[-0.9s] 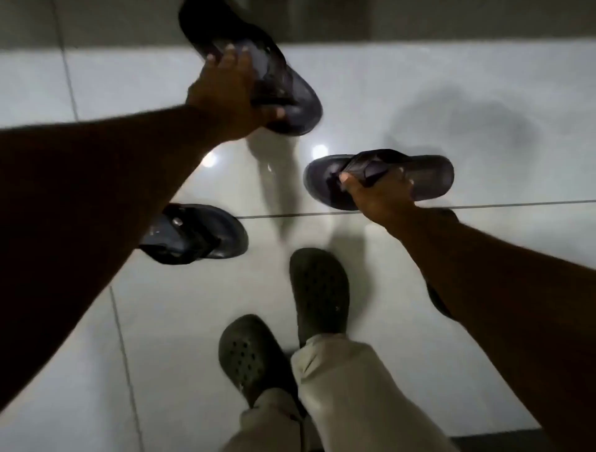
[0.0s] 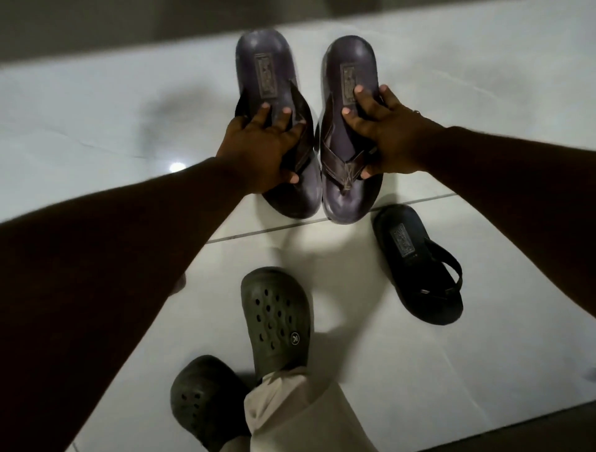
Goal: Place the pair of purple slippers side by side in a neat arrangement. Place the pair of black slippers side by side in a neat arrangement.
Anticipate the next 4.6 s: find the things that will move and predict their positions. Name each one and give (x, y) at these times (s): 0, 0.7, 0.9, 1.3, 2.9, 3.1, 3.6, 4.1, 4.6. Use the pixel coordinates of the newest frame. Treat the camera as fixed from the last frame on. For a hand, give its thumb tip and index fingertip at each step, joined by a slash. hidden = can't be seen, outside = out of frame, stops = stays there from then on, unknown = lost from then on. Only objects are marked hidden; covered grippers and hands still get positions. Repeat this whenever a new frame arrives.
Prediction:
purple slipper: (277, 124) (293, 133) stops
purple slipper: (350, 129) (362, 140) stops
black slipper: (55, 298) (55, 298) (58, 301) (26, 294) (27, 220) (8, 205) outside outside outside
black slipper: (418, 265) (418, 265) (408, 276) (283, 303) (126, 173) (116, 171) (6, 193) outside outside
left hand: (300, 174)/(303, 115) (139, 272)/(61, 231) (129, 284)/(49, 283) (126, 280)/(73, 237) (86, 230)/(73, 172) (62, 221)/(60, 152) (83, 246)/(53, 165) outside outside
right hand: (364, 179)/(348, 109) (388, 239)/(437, 194) (368, 280)/(407, 247) (254, 313)/(290, 270) (152, 234)/(143, 184) (137, 232)/(127, 178) unknown

